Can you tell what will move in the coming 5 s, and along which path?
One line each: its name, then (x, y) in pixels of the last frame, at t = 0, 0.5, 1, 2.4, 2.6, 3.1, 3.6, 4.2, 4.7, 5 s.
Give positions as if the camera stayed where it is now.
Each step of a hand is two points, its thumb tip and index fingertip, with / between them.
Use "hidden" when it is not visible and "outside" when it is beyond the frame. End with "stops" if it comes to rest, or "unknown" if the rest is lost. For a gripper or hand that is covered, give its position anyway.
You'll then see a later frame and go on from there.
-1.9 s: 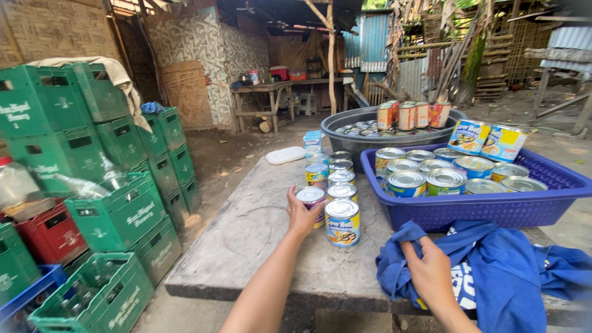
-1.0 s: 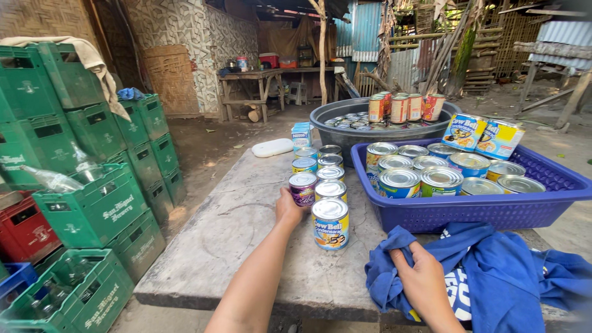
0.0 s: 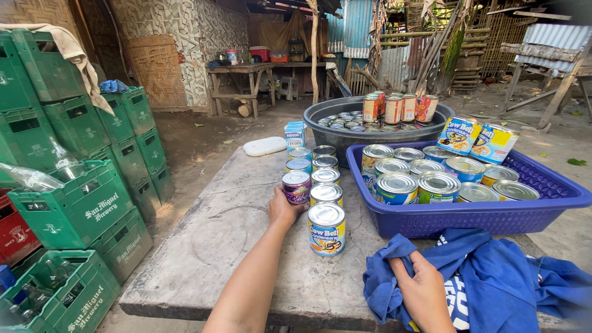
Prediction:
purple-labelled can: (297, 189) (274, 249) stops
blue T-shirt rag: (472, 277) (470, 287) (412, 286) (491, 322) (508, 287) outside (518, 305) (510, 274) (502, 306) (502, 302)
blue and yellow Cow Bell can: (458, 135) (458, 135) (458, 135) (406, 242) (385, 268) (373, 299) (381, 274) (377, 265) (371, 269) (370, 263)
left hand: (307, 207)/(282, 192) (284, 188)/(276, 171) (376, 169)/(367, 157) (439, 289)/(375, 216) (416, 304)/(353, 232) (403, 329)/(357, 270) (394, 288)/(373, 247) (400, 305)/(342, 241) (393, 307)/(349, 250) (392, 305)/(349, 250)
right hand: (391, 257)/(396, 248) (452, 236)/(451, 230) (426, 221)/(430, 208) (490, 248)/(490, 239) (539, 194)/(523, 196) (395, 301)/(387, 286) (389, 262)/(392, 254) (574, 196)/(554, 206) (417, 279)/(404, 266) (409, 264)/(401, 257)

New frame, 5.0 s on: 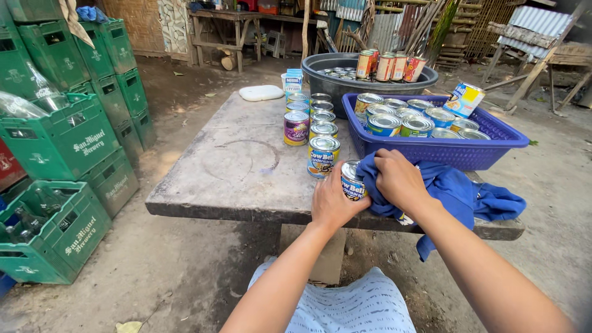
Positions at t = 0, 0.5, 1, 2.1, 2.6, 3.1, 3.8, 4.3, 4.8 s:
blue T-shirt rag: (442, 196) (447, 188) (458, 198) (458, 198) (458, 198) (458, 198) (458, 198) (451, 202) (444, 199)
left hand: (368, 199)/(341, 163) (374, 199)/(344, 159) (373, 200)/(351, 169) (372, 202)/(353, 173) (375, 205)/(349, 165) (375, 202)/(345, 162) (372, 206)/(342, 167) (374, 204)/(337, 161) (368, 202)/(346, 166)
right hand: (384, 173)/(378, 170) (530, 132)/(507, 131) (406, 170)/(398, 153) (392, 185)/(374, 157) (386, 187)/(372, 173) (379, 181)/(371, 171) (417, 172)/(415, 158) (435, 151)/(437, 149) (378, 192)/(375, 189)

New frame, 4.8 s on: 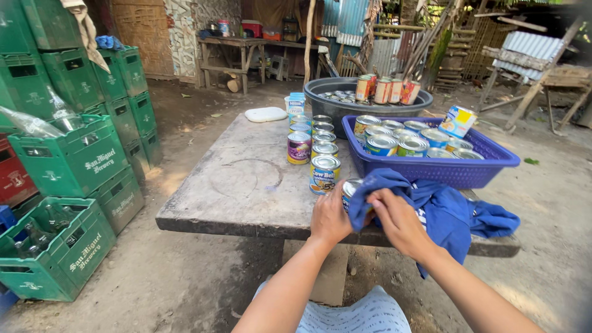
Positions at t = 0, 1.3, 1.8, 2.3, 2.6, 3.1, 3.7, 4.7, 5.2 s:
blue T-shirt rag: (437, 211) (440, 210) (437, 213) (448, 212) (442, 225) (448, 224) (457, 213) (448, 210) (447, 212)
blue and yellow Cow Bell can: (351, 196) (355, 207) (359, 206) (363, 205) (367, 204) (371, 203) (369, 206) (369, 210) (365, 212)
left hand: (367, 214)/(345, 180) (370, 215)/(345, 185) (352, 206)/(346, 197) (376, 220)/(350, 180) (379, 220)/(356, 179) (382, 227)/(362, 181) (384, 230)/(370, 189) (380, 232)/(370, 188) (378, 232)/(366, 189)
right hand: (375, 204)/(372, 201) (370, 188)/(374, 186) (344, 195)/(349, 191) (369, 181)/(368, 174) (376, 182)/(379, 177) (380, 189)/(381, 181) (387, 201)/(392, 196) (386, 203)/(394, 199) (383, 200)/(388, 195)

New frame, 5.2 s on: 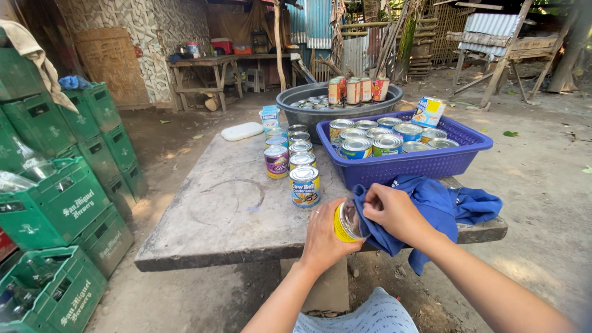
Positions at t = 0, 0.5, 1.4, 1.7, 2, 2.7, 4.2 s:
left hand: (364, 240)/(344, 199) (362, 244)/(346, 198) (365, 237)/(353, 197) (368, 237)/(356, 197) (364, 228)/(342, 193) (359, 223)/(336, 194) (366, 230)/(347, 194)
right hand: (364, 207)/(369, 201) (359, 203)/(361, 195) (374, 212)/(382, 210) (376, 215)/(381, 213) (371, 209)/(373, 210) (363, 208)/(362, 197) (384, 214)/(369, 208)

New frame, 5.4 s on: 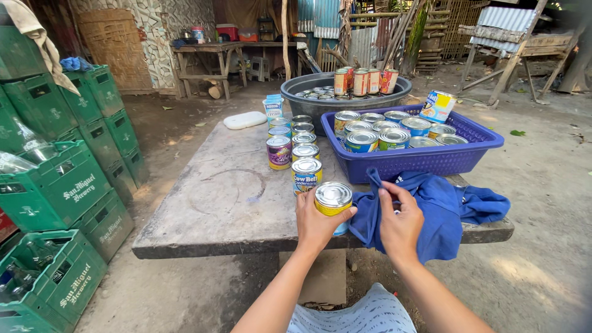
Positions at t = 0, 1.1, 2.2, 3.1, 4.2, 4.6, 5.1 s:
left hand: (354, 212)/(319, 188) (347, 216)/(325, 186) (346, 215)/(314, 191) (337, 209)/(331, 189) (336, 208)/(328, 195) (344, 212)/(316, 188) (344, 214)/(321, 189)
right hand: (379, 194)/(380, 186) (345, 206)/(341, 197) (347, 212)/(346, 202) (337, 205)/(338, 197) (344, 207)/(342, 198) (351, 205)/(351, 197) (357, 202)/(350, 194)

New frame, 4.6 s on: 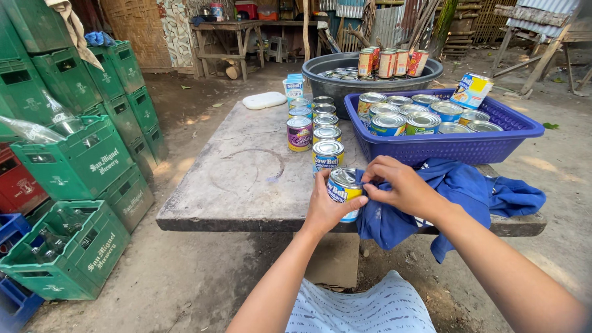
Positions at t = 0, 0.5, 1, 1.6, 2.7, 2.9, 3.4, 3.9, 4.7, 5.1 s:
left hand: (360, 198)/(332, 172) (361, 199)/(337, 173) (351, 193)/(344, 176) (359, 201)/(339, 175) (355, 195)/(326, 175) (346, 192)/(333, 177) (358, 206)/(339, 177) (361, 209)/(341, 178) (358, 206)/(339, 174) (366, 205)/(341, 172)
right hand: (368, 190)/(369, 181) (375, 187)/(369, 179) (372, 187)/(366, 180) (360, 198)/(355, 187) (369, 186)/(363, 179) (358, 193)/(354, 185) (356, 199)/(351, 190) (360, 199)/(358, 191) (365, 200)/(359, 192) (374, 195)/(366, 185)

